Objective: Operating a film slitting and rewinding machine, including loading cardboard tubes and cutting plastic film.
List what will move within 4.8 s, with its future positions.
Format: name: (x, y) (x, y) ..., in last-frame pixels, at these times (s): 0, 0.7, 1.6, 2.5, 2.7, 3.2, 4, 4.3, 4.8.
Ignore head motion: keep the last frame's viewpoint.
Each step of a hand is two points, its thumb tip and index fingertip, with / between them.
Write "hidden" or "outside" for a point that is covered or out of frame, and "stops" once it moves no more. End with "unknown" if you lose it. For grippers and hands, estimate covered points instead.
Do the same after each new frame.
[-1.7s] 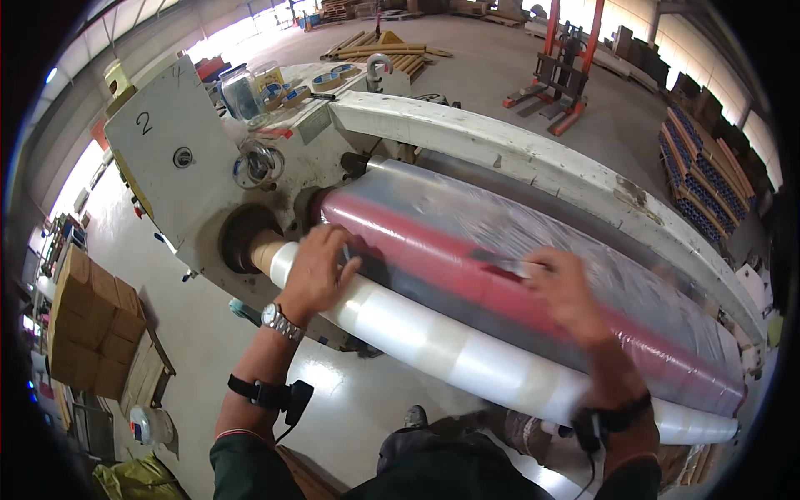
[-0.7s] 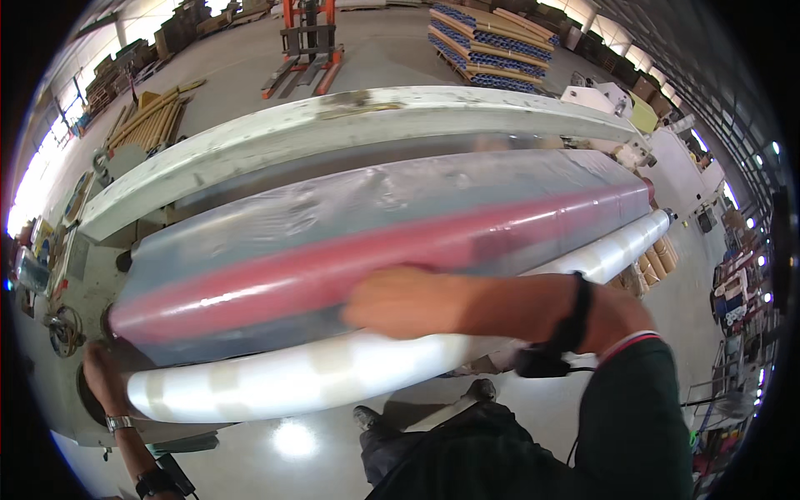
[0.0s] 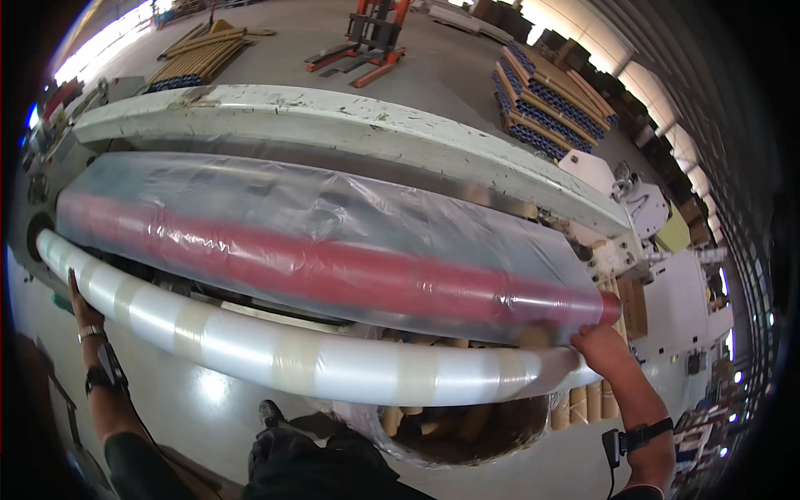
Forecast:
white plastic film roll: (294, 360) (187, 331) (87, 283) (372, 369) (509, 354) (590, 340) (662, 346) (683, 369) (708, 420)
utility knife: hidden (323, 143) (197, 105) hidden hidden hidden hidden hidden hidden
left hand: (81, 278)/(82, 265) (75, 285)/(88, 275) (41, 256)/(51, 246) (84, 257)/(99, 242) (164, 272)/(188, 253) (376, 306)/(370, 285) (583, 346)/(569, 332) (646, 347)/(640, 338) (704, 397)/(707, 380)
right hand: (584, 346)/(582, 345) (368, 162)/(366, 156) (193, 325)/(203, 274) (371, 407)/(373, 349) (449, 401)/(474, 354) (567, 375)/(596, 344) (669, 352)/(665, 340) (680, 390)/(677, 378) (670, 430)/(680, 427)

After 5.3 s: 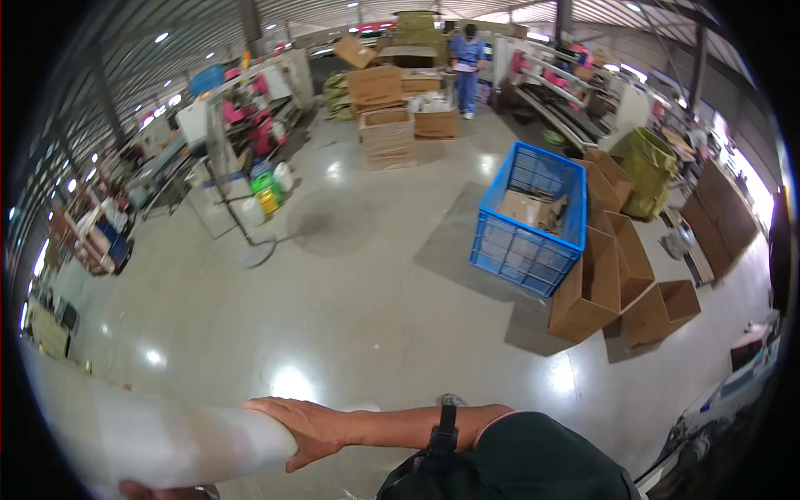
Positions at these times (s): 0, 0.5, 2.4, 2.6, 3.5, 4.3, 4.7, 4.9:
white plastic film roll: (112, 437) (481, 142) (536, 167) stops
left hand: (120, 466)/(97, 413) (444, 325)/(418, 298) (429, 354)/(416, 360) (465, 456)/(458, 461) outside outside outside outside
right hand: (294, 464)/(249, 403) (456, 254)/(442, 240) (503, 235)/(503, 236) (450, 268)/(451, 269) (314, 427)/(309, 426) outside outside outside

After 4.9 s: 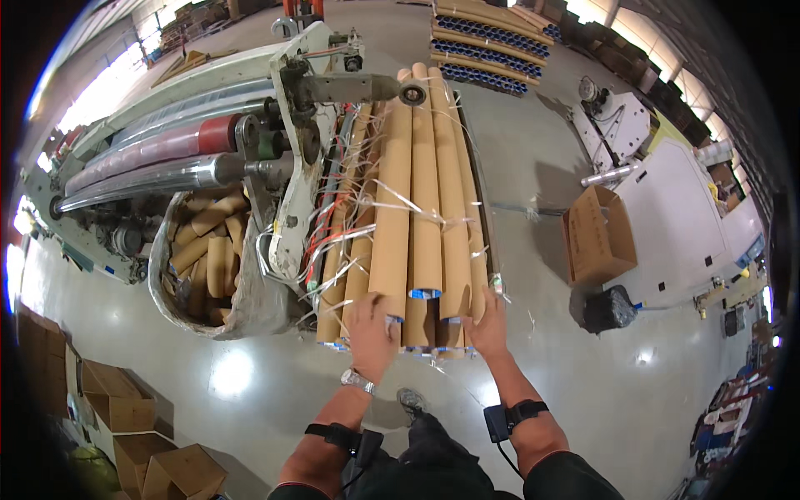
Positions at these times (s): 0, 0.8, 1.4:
long cardboard tube: (392, 206) (392, 258) (287, 368)
long cardboard tube: (452, 200) (449, 202) (419, 251)
left hand: (391, 323)/(389, 298) (356, 456)/(342, 425) outside
right hand: (461, 315)/(478, 286) (420, 323)/(433, 289) (316, 339)/(286, 336)

